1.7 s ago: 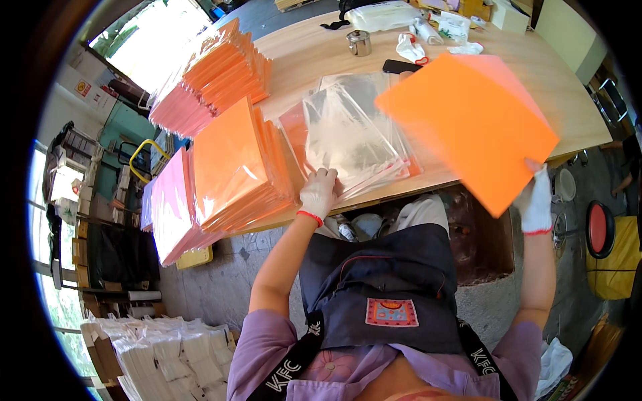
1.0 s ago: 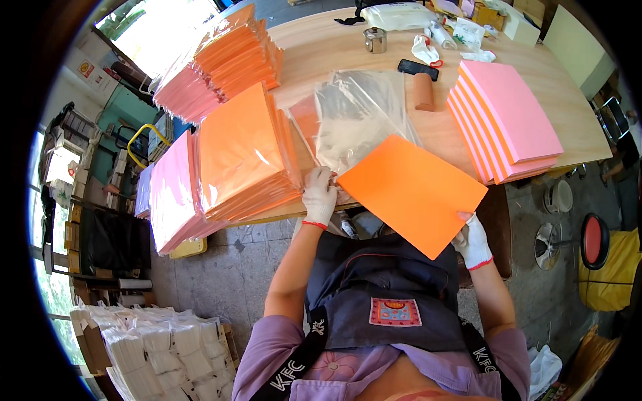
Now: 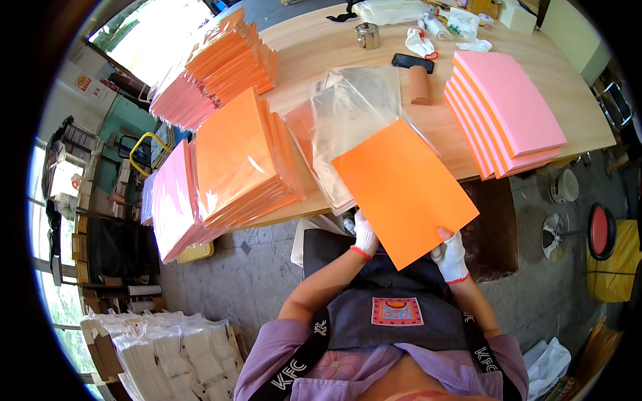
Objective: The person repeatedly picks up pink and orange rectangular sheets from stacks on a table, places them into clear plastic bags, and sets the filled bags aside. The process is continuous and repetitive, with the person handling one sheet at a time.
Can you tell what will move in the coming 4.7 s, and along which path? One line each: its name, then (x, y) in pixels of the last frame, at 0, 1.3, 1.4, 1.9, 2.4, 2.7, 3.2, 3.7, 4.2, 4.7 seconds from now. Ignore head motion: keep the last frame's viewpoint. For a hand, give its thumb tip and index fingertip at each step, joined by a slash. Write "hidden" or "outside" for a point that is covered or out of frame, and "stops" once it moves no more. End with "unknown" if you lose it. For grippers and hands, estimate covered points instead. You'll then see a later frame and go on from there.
orange paper sheets: (404, 190) (383, 145) (383, 146) (382, 147) (386, 148) (381, 147) (385, 164) (387, 178) (380, 162) (234, 144)
clear plastic bag: (366, 145) (386, 159) (385, 159) (386, 164) (390, 163) (384, 159) (386, 169) (387, 178) (380, 162) (234, 144)
left hand: (360, 204)/(375, 198) (358, 227)/(361, 232) (357, 227)/(361, 232) (351, 231)/(357, 236) (344, 229)/(343, 223) (361, 222)/(374, 213) (350, 230)/(350, 225) (347, 219)/(351, 215) (349, 211)/(343, 198) (202, 197)/(195, 192)
right hand: (441, 229)/(438, 219) (387, 195)/(370, 178) (387, 194)/(373, 179) (359, 235)/(363, 230) (502, 241)/(502, 239) (447, 201)/(443, 179) (435, 212)/(440, 210) (439, 201)/(434, 201) (440, 188)/(432, 177) (272, 152)/(284, 148)

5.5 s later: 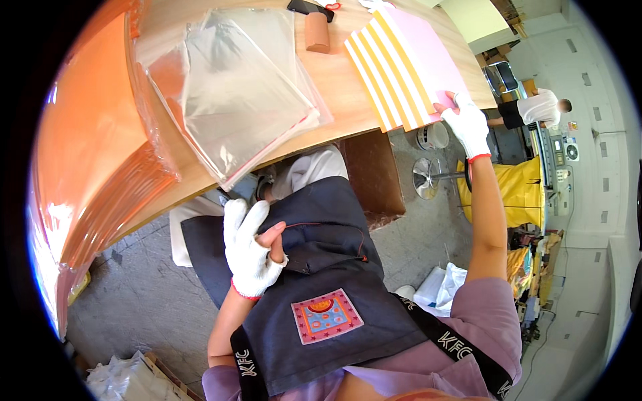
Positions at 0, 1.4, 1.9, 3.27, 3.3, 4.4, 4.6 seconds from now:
left hand: (273, 234)/(281, 221) (274, 232)/(279, 219) (275, 232)/(279, 218) (282, 231)/(286, 215) (283, 231)/(286, 215) (413, 92)/(429, 84) (408, 90)/(425, 81)
right hand: (438, 106)/(450, 95) (446, 104)/(454, 92) (448, 103)/(455, 91) (450, 103)/(456, 91) (450, 103)/(456, 90) (431, 109)/(434, 95) (430, 106)/(433, 90)

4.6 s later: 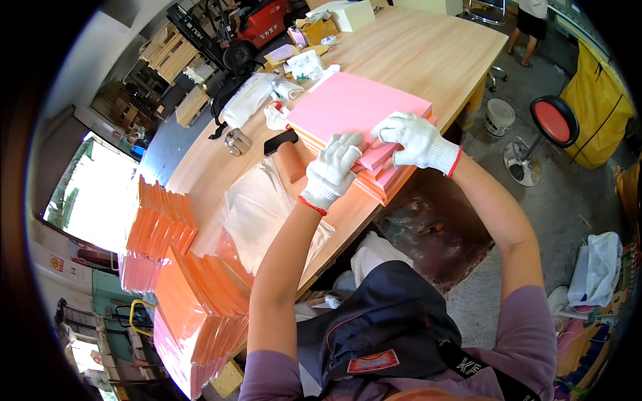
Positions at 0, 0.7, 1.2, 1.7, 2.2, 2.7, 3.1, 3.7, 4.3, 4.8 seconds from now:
pink paper sheets: (358, 108) (357, 107) (350, 105) (358, 99) (340, 251) (332, 254) (320, 260) (326, 262) (289, 241) (279, 246)
clear plastic bag: (263, 216) (263, 216) (263, 216) (266, 234) (256, 228) (258, 232) (254, 236) (277, 243) (287, 253) (282, 259)
left hand: (360, 163)/(363, 143) (358, 162)/(356, 138) (352, 156)/(354, 132) (305, 276)/(291, 266) (281, 275)/(277, 270) (277, 287)/(274, 280) (278, 289)/(273, 278) (335, 295)/(339, 287) (328, 305)/(336, 302) (312, 318)/(320, 317)
right hand: (393, 155)/(380, 139) (380, 147)/(379, 134) (415, 91)/(399, 108) (406, 90)/(400, 91) (393, 214)/(382, 211) (378, 236)/(372, 239) (366, 255)/(360, 256) (370, 278)/(366, 275) (337, 293)/(330, 291) (301, 298)/(291, 296)

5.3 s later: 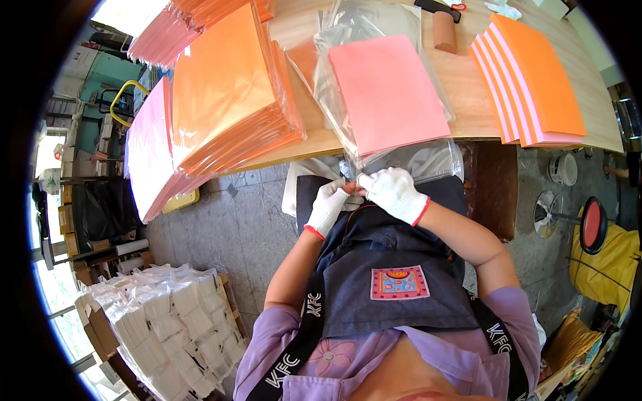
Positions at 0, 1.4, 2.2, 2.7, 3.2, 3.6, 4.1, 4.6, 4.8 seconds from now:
pink paper sheets: (387, 93) (388, 101) (388, 123) (376, 98) (131, 143) (146, 139) stops
clear plastic bag: (391, 108) (390, 115) (388, 123) (376, 98) (131, 143) (146, 139) stops
left hand: (352, 183)/(357, 188) (349, 188)/(351, 178) (343, 165)/(345, 163) (323, 170)/(312, 169) (117, 206)/(126, 192) (147, 203)/(136, 195) (154, 215)/(138, 210) (401, 170)/(407, 150) (464, 141)/(468, 122)
right hand: (363, 191)/(369, 184) (443, 164)/(442, 157) (444, 142)/(434, 142) (465, 142)/(447, 124) (157, 136)/(177, 136) (207, 171)/(192, 135) (310, 150)/(287, 117) (539, 136)/(551, 109) (534, 133)/(547, 107)

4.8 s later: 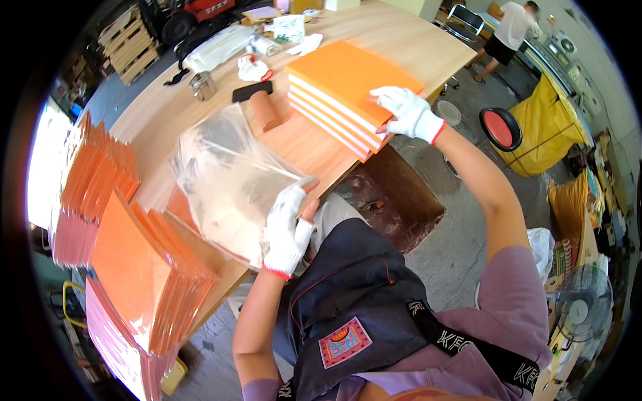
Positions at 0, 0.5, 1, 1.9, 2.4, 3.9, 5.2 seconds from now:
orange paper sheets: (351, 78) (361, 73) (350, 76) (328, 233) (312, 206) (290, 212) (260, 186)
clear plastic bag: (236, 185) (236, 185) (236, 185) (234, 179) (223, 172) (264, 202) (269, 197)
left hand: (317, 201)/(312, 182) (352, 90)/(358, 112) (312, 198)/(297, 177) (234, 236)/(229, 226) (236, 240)/(233, 230) (306, 260)/(310, 257) (275, 277)/(283, 277)
right hand: (379, 132)/(375, 100) (396, 115)/(404, 102) (397, 82)/(389, 82) (381, 197)/(363, 193) (367, 194)/(359, 195) (332, 239)/(328, 238) (291, 281)/(290, 275)

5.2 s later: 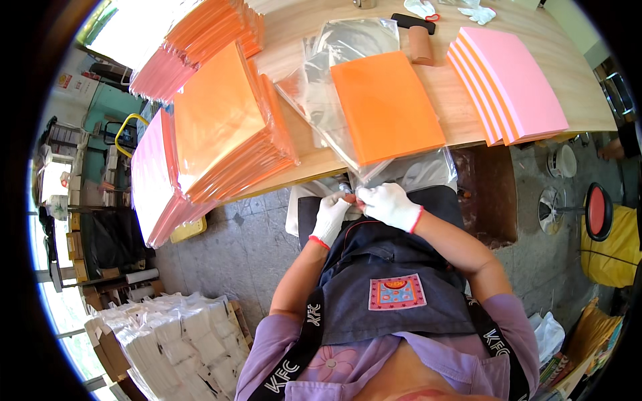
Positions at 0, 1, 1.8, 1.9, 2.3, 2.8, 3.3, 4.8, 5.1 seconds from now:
orange paper sheets: (385, 106) (380, 113) (381, 144) (383, 142) (364, 123) (224, 105) (217, 117) stops
clear plastic bag: (389, 120) (383, 126) (381, 144) (383, 142) (364, 123) (224, 105) (217, 117) stops
left hand: (349, 195)/(355, 199) (349, 196)/(357, 183) (334, 186)/(338, 186) (347, 184)/(345, 191) (325, 192)/(315, 181) (192, 182)/(180, 162) (189, 204)/(168, 198) (367, 220)/(374, 211) (368, 221)/(374, 212)
right hand: (362, 206)/(365, 201) (433, 165)/(438, 165) (441, 163)/(430, 169) (443, 158)/(431, 161) (440, 152)/(424, 143) (258, 105)/(268, 107) (437, 128)/(441, 118) (531, 127)/(542, 120) (533, 125)/(540, 115)

